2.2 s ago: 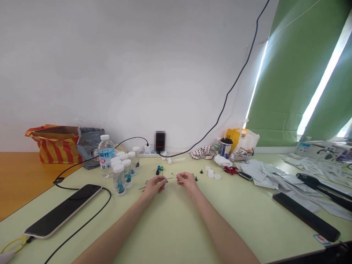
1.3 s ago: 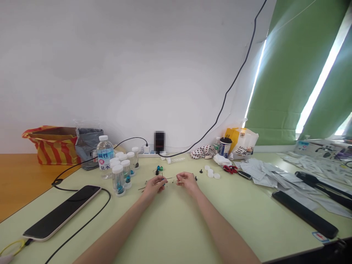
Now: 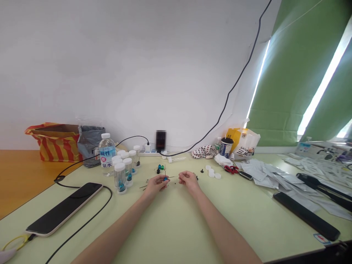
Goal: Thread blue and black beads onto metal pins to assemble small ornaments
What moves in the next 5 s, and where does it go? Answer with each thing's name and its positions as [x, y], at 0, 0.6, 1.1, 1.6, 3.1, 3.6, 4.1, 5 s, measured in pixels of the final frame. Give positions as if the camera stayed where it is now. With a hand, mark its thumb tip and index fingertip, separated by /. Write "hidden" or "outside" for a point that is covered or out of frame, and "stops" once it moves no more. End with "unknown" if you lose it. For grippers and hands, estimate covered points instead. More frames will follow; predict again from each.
blue bead on metal pin: [166, 178] [165, 178] [165, 178] [165, 178] [164, 177] [150, 172] [148, 172] [161, 174]
small silver pin: hidden hidden hidden hidden hidden [159, 185] [157, 185] [172, 177]
left hand: [168, 179]/[169, 178] [168, 179]/[169, 178] [168, 179]/[168, 178] [168, 179]/[168, 178] [165, 176]/[166, 176] [152, 169]/[154, 168] [150, 169]/[151, 168] [162, 174]/[164, 173]

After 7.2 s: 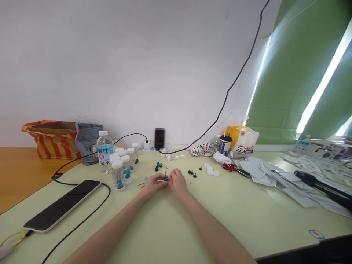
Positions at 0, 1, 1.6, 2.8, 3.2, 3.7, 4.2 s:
blue bead on metal pin: [166, 179] [164, 177] [164, 177] [164, 179] [165, 178] [164, 178] [159, 172]
left hand: [168, 181]/[169, 179] [167, 178]/[168, 177] [167, 179]/[168, 177] [167, 180]/[168, 179] [167, 180]/[167, 180] [167, 179]/[168, 178] [161, 173]/[162, 172]

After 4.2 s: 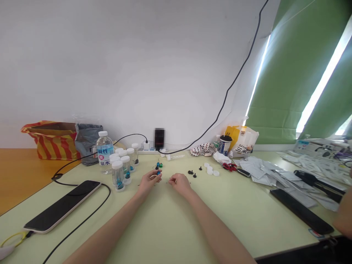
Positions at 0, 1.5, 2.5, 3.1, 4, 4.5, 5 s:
right hand: [170, 182]/[169, 184] [186, 174]/[187, 175] [184, 176]/[185, 176] [183, 177]/[184, 178] [183, 175]/[185, 176] [188, 174]/[190, 175] [190, 180]/[191, 181]

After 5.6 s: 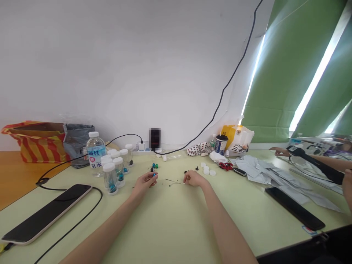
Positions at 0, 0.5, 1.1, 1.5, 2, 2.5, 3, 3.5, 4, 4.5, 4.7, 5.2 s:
right hand: [183, 182]/[184, 182] [178, 182]/[180, 183] [176, 182]/[178, 183] [176, 182]/[177, 182] [175, 181]/[177, 182] [175, 181]/[177, 182] [175, 182]/[177, 182] [176, 181]/[177, 181] [174, 175]/[170, 177] [169, 176]/[164, 178] [169, 176]/[164, 177] [176, 179]/[173, 181]

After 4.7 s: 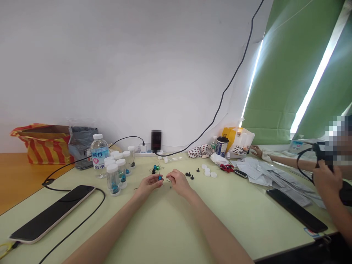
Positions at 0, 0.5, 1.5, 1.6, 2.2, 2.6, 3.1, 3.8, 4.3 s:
blue bead on metal pin: [161, 177] [159, 176] [151, 172] [151, 173] [152, 173] [161, 180] [161, 181] [161, 184] [159, 180]
black bead base: [192, 177] [192, 177] hidden hidden [192, 174] [165, 182] [166, 183] [167, 184] [163, 183]
left hand: [162, 180]/[163, 176] [160, 178]/[162, 176] [151, 172]/[152, 172] [151, 172]/[152, 172] [153, 173]/[154, 173] [160, 177]/[161, 178] [163, 182]/[162, 181] [162, 181]/[162, 182] [160, 179]/[161, 180]
right hand: [171, 177]/[165, 179] [178, 180]/[174, 182] [183, 175]/[180, 176] [189, 172]/[186, 171] [190, 172]/[191, 174] [165, 185]/[166, 183] [164, 186]/[165, 186] [164, 187]/[165, 187] [161, 183]/[164, 185]

